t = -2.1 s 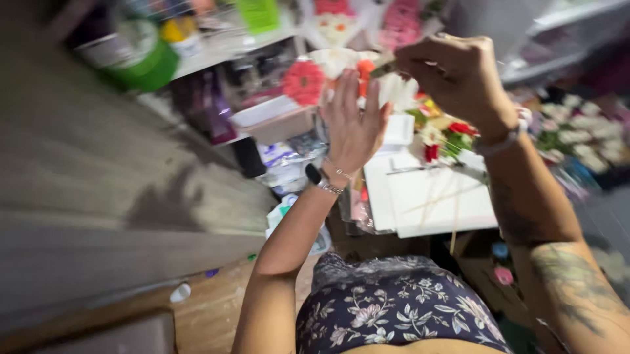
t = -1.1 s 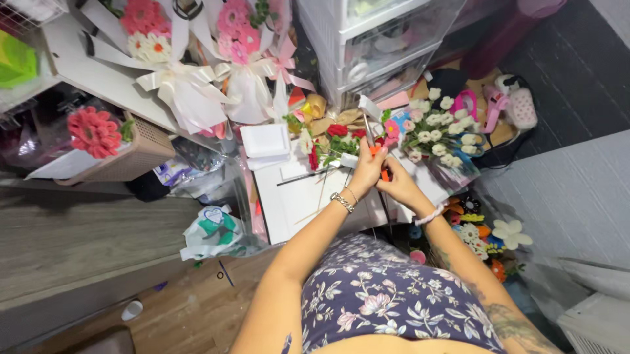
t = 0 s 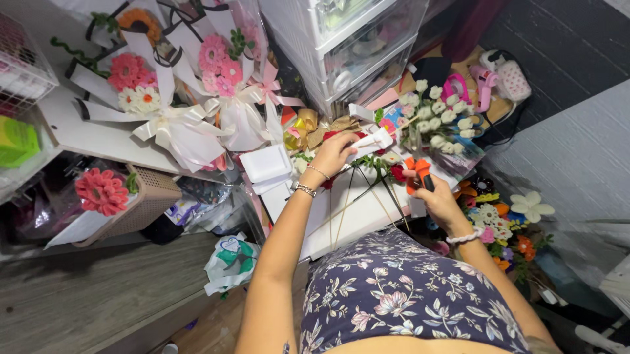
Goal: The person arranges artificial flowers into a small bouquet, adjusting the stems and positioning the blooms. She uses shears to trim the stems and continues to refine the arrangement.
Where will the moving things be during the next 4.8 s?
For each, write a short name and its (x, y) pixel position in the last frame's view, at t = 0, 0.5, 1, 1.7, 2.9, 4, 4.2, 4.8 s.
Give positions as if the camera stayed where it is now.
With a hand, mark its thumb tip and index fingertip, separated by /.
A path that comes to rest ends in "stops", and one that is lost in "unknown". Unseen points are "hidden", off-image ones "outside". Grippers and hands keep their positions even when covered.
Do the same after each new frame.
orange-handled shears: (417, 168) (404, 166) (395, 156) (391, 137) (385, 137) (390, 151) (386, 174) (380, 183)
red and white flower bouquet with white foam base: (370, 149) (364, 149) (361, 153) (361, 142) (360, 139) (353, 138) (333, 137) (344, 148)
left hand: (355, 150)/(356, 141) (349, 150)/(350, 140) (346, 154)/(347, 146) (346, 139)/(346, 131) (347, 137)/(344, 130) (340, 131)/(339, 126) (329, 123)/(328, 118) (321, 130)/(323, 128)
right hand: (416, 195)/(406, 176) (405, 192)/(392, 174) (400, 182)/(387, 167) (394, 157)/(397, 147) (394, 155)/(389, 144) (396, 172)/(394, 166) (393, 193)/(393, 189) (373, 201)/(369, 191)

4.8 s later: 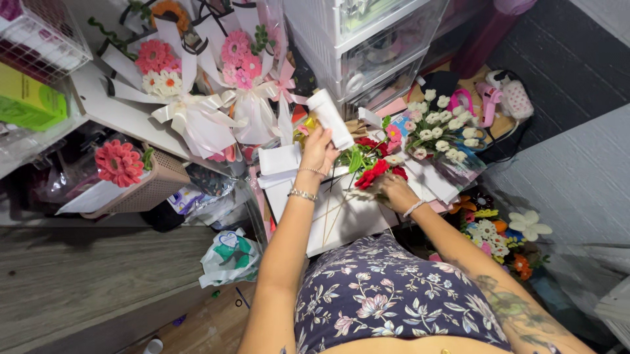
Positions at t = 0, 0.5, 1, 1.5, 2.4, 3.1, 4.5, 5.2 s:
red and white flower bouquet with white foam base: (351, 148) (391, 132) (412, 129) (396, 132) (385, 133) (398, 134) (370, 178) (383, 176)
white foam tray: (280, 160) (280, 160) (280, 160) (280, 160) (280, 160) (280, 160) (303, 158) (284, 161)
left hand: (329, 129)/(332, 127) (349, 146)/(356, 141) (378, 159)/(368, 146) (377, 146)/(375, 132) (364, 149)/(367, 146) (340, 142)/(343, 135) (315, 197)/(307, 188) (307, 182)/(306, 177)
right hand: (377, 201)/(374, 191) (372, 171)/(378, 148) (384, 151)/(386, 140) (380, 155)/(376, 142) (373, 161)/(375, 151) (383, 160)/(382, 149) (364, 200)/(365, 193) (379, 200)/(378, 194)

